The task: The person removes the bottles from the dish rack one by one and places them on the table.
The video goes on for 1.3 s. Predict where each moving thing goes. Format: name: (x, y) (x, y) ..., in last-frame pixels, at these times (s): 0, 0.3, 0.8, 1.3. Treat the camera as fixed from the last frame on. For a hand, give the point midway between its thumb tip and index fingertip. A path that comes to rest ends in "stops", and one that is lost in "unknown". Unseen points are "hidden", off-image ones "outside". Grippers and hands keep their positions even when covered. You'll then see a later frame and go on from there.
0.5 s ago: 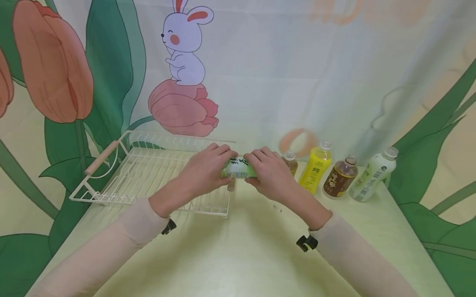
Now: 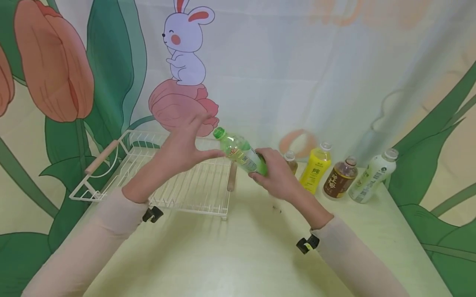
green plastic bottle: (242, 153) (253, 157) (253, 159) (253, 167)
left hand: (221, 138) (201, 151) (198, 195) (198, 204)

